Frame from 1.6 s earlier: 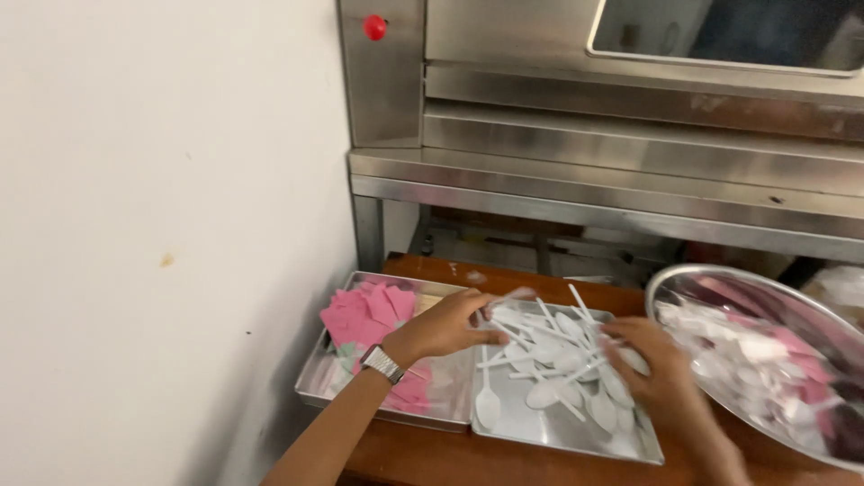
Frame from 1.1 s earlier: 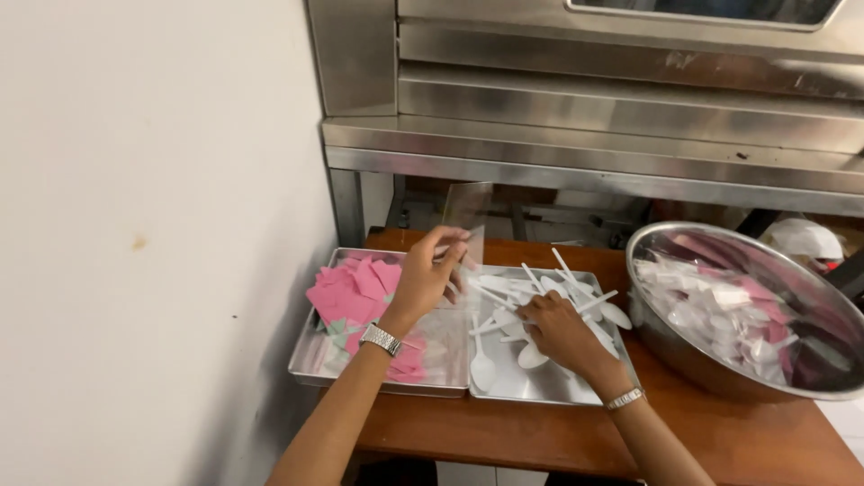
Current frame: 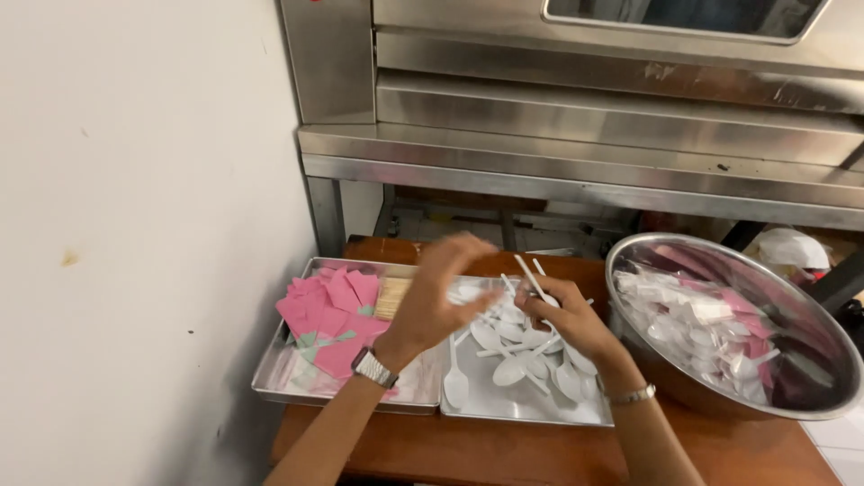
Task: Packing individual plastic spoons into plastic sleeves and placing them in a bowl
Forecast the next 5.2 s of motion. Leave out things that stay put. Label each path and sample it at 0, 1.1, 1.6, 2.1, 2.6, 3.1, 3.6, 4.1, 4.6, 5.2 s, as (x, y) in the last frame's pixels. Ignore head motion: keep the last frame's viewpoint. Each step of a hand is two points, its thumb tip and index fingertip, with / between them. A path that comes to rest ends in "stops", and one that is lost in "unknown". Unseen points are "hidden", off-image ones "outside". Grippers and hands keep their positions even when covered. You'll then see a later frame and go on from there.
empty clear plastic sleeve: (466, 270) (477, 264) (481, 273) (489, 276) (495, 269) (481, 272) (478, 282) (479, 286) (463, 317) (405, 312)
white plastic spoon: (543, 292) (560, 251) (552, 261) (534, 268) (537, 266) (509, 272) (488, 277) (479, 285) (479, 308) (525, 261)
left hand: (501, 292)/(487, 241) (490, 270)/(488, 265) (496, 276)/(495, 270) (503, 280)/(503, 271) (515, 279)/(513, 258) (512, 278)/(507, 256) (499, 288)/(484, 268) (497, 299)/(487, 264) (491, 310)/(495, 275) (404, 316)/(417, 291)
right hand: (517, 301)/(521, 309) (568, 251)/(573, 242) (570, 247)/(567, 245) (547, 257)/(547, 252) (555, 254)/(558, 245) (539, 257)/(530, 268) (521, 272)/(520, 264) (498, 283)/(489, 278) (509, 300)/(495, 291) (571, 257)/(567, 256)

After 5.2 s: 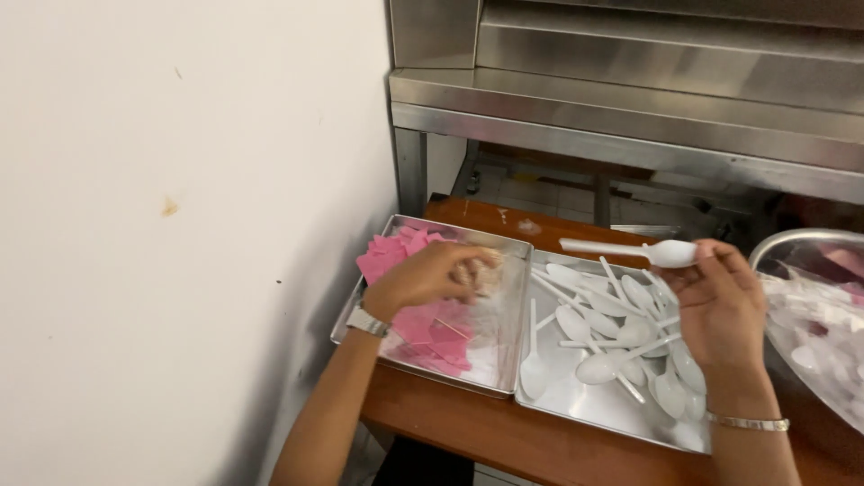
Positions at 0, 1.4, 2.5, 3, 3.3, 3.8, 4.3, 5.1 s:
white plastic spoon: (635, 250) (629, 282) (704, 252) (705, 254) (638, 267) (584, 289) (468, 191) (491, 208)
clear sleeve with pink paper: hidden (434, 305) (577, 258) (585, 270) (586, 280) (571, 291) (464, 187) (490, 201)
left hand: (482, 295)/(499, 269) (429, 295)/(429, 295) (576, 265)/(577, 254) (581, 286)/(579, 267) (587, 286)/(588, 266) (584, 281)/(588, 261) (459, 183)/(451, 177) (483, 193)/(480, 187)
right hand: (699, 253)/(694, 250) (693, 250)/(686, 246) (758, 244)/(781, 229) (757, 246)/(783, 230) (669, 258)/(711, 239) (628, 264)/(637, 252) (522, 307)/(513, 299) (489, 302)/(473, 278)

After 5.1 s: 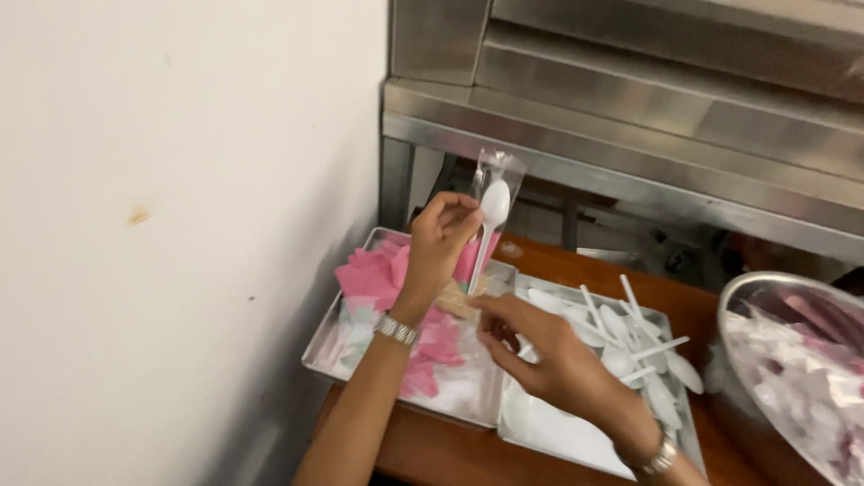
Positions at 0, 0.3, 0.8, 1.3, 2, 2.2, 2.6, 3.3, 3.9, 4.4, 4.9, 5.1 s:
white plastic spoon: (487, 229) (554, 282) (570, 292) (563, 286) (564, 274) (564, 275) (563, 274) (604, 297) (565, 278) (565, 287) outside outside
clear sleeve with pink paper: (487, 223) (549, 273) (559, 289) (554, 286) (561, 267) (562, 268) (564, 267) (604, 297) (561, 270) (562, 286) outside outside
wooden toothpick: hidden (656, 223) (586, 255) hidden hidden hidden hidden hidden hidden hidden hidden hidden
left hand: (481, 214)/(477, 207) (548, 273)/(544, 261) (561, 283)/(556, 273) (557, 274)/(551, 254) (558, 279)/(551, 258) (558, 276)/(550, 259) (563, 288)/(558, 258) (570, 310)/(562, 260) (556, 295)/(556, 270) (550, 281)/(557, 270) (557, 282)/(557, 270) (554, 284)/(554, 277)
right hand: (486, 332)/(471, 306) (651, 226)/(671, 214) (594, 250)/(588, 247) (583, 259)/(574, 242) (584, 262)/(575, 249) (590, 248)/(589, 233) (588, 255)/(587, 234) (617, 259)/(611, 250) (599, 244)/(619, 199) (593, 264)/(597, 259) outside outside

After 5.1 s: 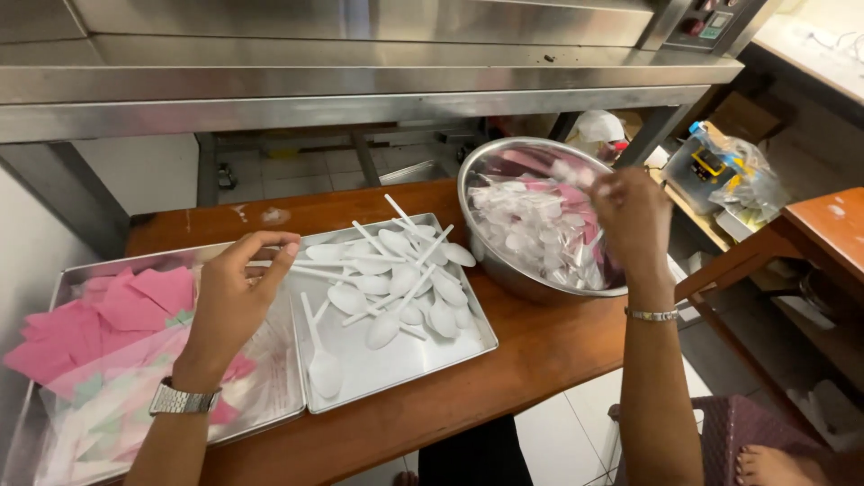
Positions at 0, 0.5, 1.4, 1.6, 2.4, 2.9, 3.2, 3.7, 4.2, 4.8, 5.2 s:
white plastic spoon: (320, 355) (320, 355) (320, 355) (320, 355) (320, 355) (320, 355) (320, 355) (325, 356) (378, 265) (401, 207) (375, 207)
clear sleeve with pink paper: hidden hidden hidden hidden (214, 341) (260, 295) (273, 273) (258, 270) (231, 280) (297, 294) (307, 285)
left hand: (295, 247)/(297, 237) (258, 246)/(262, 240) (203, 356)/(206, 337) (145, 338)/(164, 334) (180, 316)/(171, 277) (269, 319)/(259, 313) (284, 297)/(276, 269) (276, 286)/(256, 259) (277, 318)/(248, 255) (282, 298)/(300, 286) (299, 291)/(310, 290)
right hand: (592, 189)/(600, 186) (551, 203)/(558, 193) (320, 345)/(288, 282) (296, 356)/(280, 345) (235, 327)/(225, 331) (330, 257)/(317, 249) (348, 320)/(340, 315) (356, 380)/(331, 377) (422, 268)/(415, 255) (437, 188)/(422, 133) (400, 170)/(377, 146)

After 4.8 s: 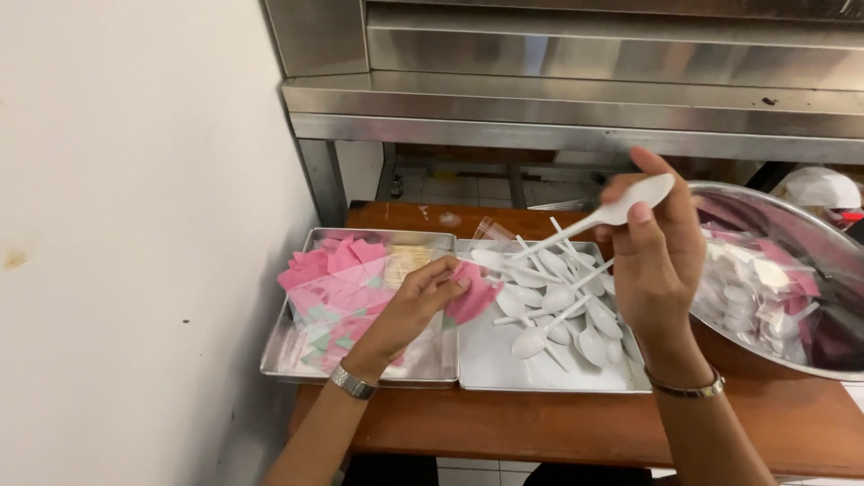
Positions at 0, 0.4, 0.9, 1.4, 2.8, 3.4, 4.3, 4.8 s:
white plastic spoon: (594, 220) (562, 217) (544, 225) (565, 227) (520, 240) (456, 264) (364, 250) (374, 252)
clear sleeve with pink paper: (478, 279) (488, 273) (491, 269) (488, 274) (459, 291) (438, 277) (373, 248) (382, 251)
left hand: (469, 278)/(480, 275) (483, 276)/(488, 279) (483, 273)/(489, 271) (479, 277)/(490, 270) (463, 282)/(474, 270) (443, 258)/(452, 248) (372, 241)/(366, 222) (383, 247)/(380, 227)
right hand: (642, 205)/(634, 157) (599, 188)/(579, 166) (566, 199)/(547, 189) (594, 199)/(577, 189) (542, 211)/(545, 194) (471, 225)/(475, 215) (416, 311)/(415, 307) (417, 315)/(417, 310)

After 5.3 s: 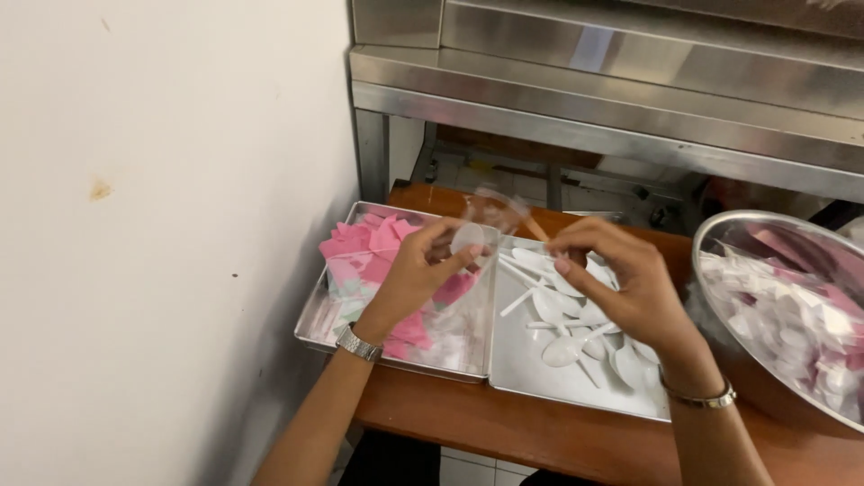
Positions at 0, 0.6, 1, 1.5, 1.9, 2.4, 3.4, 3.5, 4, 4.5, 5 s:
white plastic spoon: (466, 251) (542, 281) (562, 279) (576, 265) (581, 270) (581, 289) hidden hidden hidden hidden hidden
clear sleeve with pink paper: (471, 252) (543, 284) (563, 283) (577, 269) (581, 275) (573, 298) (785, 287) hidden hidden hidden hidden
wooden toothpick: (539, 232) (586, 250) hidden hidden hidden hidden hidden hidden hidden hidden hidden
clear sleeve with pink paper: hidden hidden hidden hidden hidden hidden hidden hidden (422, 293) (429, 288) (433, 314)
left hand: (481, 252)/(480, 227) (564, 291)/(570, 260) (584, 287)/(589, 257) (590, 265)/(595, 238) (579, 275)/(583, 256) (584, 284)/(579, 260) (427, 303)/(432, 301) (428, 315)/(431, 303) (416, 301)/(413, 293) (406, 274)/(407, 273) (425, 326)/(426, 307)
right hand: (552, 269)/(545, 255) (598, 242)/(604, 225) (609, 258)/(600, 256) (602, 253)/(603, 249) (612, 257)/(637, 210) (603, 269)/(604, 263) (791, 301)/(764, 296) (771, 288)/(758, 275) (596, 310)/(591, 286) (488, 348)/(484, 341) (465, 340)/(465, 337)

